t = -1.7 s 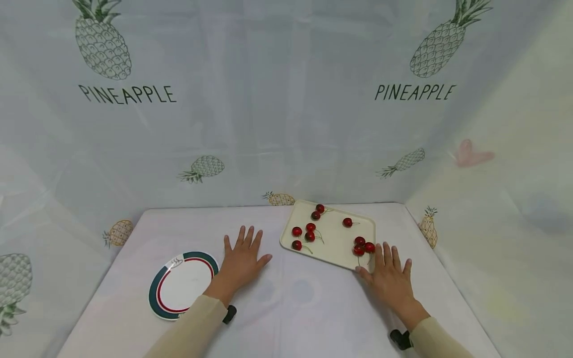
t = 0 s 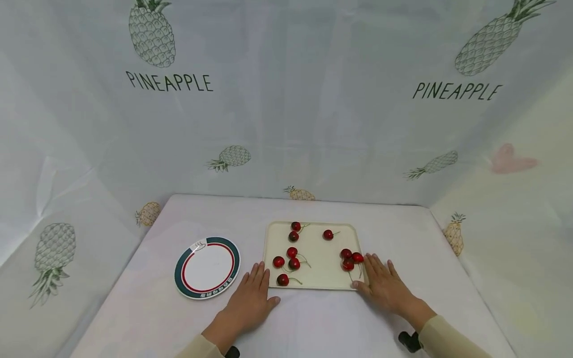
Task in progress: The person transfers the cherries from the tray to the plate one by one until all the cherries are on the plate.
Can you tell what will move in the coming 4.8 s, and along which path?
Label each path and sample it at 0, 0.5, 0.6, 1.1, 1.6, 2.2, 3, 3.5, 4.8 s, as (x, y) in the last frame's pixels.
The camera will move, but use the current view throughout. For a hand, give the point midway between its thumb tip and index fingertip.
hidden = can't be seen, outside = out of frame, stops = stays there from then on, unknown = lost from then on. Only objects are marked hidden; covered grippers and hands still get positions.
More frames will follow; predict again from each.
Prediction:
cream rectangular tray: (313, 256) (303, 264) stops
red cherry with stem: (292, 253) (280, 262) stops
red cherry with stem: (294, 264) (283, 274) stops
red cherry with stem: (283, 280) (270, 291) stops
red cherry with stem: (278, 262) (267, 272) stops
left hand: (274, 290) (262, 304) (261, 304) (244, 291) (171, 255) (177, 260) (183, 263) stops
right hand: (363, 274) (354, 284) stops

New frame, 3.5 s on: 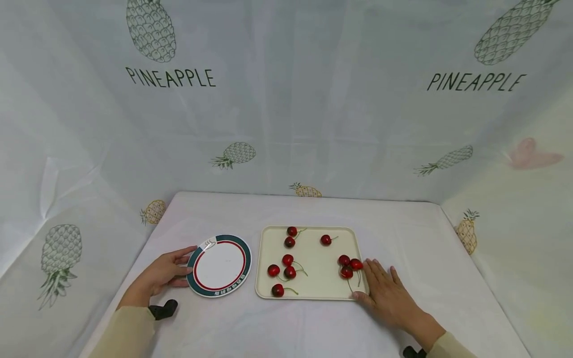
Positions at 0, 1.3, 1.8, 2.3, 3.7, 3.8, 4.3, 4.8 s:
red cherry with stem: (287, 261) (287, 261) (289, 259) (273, 251) (209, 262) (209, 264) (206, 265) (204, 266)
right hand: (362, 281) (306, 269) (305, 266) (289, 255) (220, 262) stops

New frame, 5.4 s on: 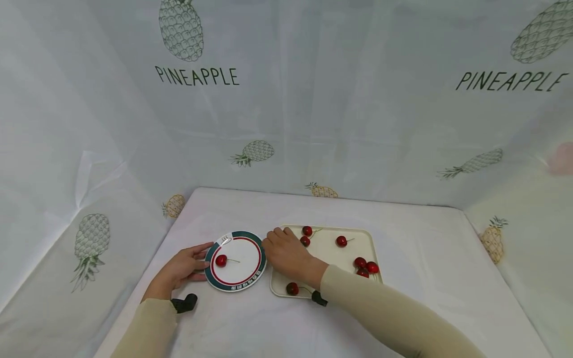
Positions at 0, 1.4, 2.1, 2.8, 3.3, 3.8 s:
red cherry with stem: hidden (305, 271) (307, 254) (295, 244) (275, 243) (253, 245)
right hand: (270, 253) (325, 273) (326, 259) (313, 251) (292, 249) (269, 249)

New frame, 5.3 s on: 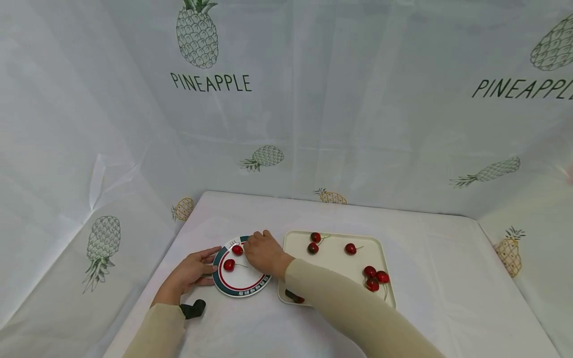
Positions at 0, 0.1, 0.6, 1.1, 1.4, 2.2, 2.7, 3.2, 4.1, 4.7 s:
red cherry with stem: (298, 298) (298, 298) (298, 298) (298, 298) (298, 298) (298, 298) (300, 297) (301, 285) (254, 275) (240, 276)
right hand: (250, 255) (249, 256) (250, 253) (268, 250) (288, 256) (323, 300) (325, 300) (325, 285) (274, 274) (258, 275)

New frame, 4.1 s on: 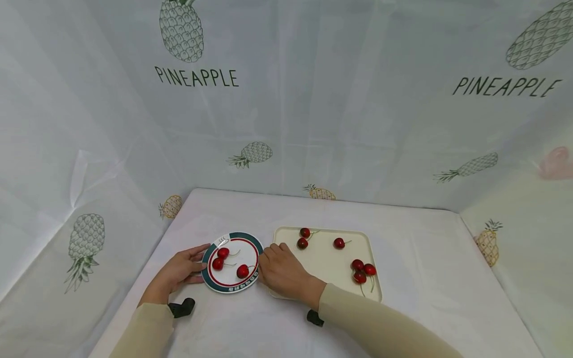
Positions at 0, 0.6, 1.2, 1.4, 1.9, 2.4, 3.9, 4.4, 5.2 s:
red cherry with stem: (243, 271) (229, 273) (224, 274) stops
red cherry with stem: (286, 270) (286, 270) (286, 270) (286, 270) (286, 270) (286, 270) (287, 270) (284, 260) (265, 247)
right hand: (263, 270) (247, 271) (246, 271) (245, 271) (244, 272) (249, 272) (305, 276) (303, 264) (281, 250)

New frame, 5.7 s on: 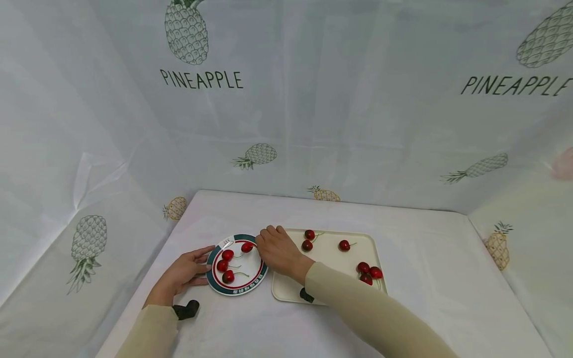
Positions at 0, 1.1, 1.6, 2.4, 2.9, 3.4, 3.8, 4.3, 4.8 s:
red cherry with stem: (246, 247) (233, 245) stops
right hand: (262, 249) (244, 247) (244, 248) (289, 241) (338, 242) (366, 246) (369, 247) (365, 247) (362, 247)

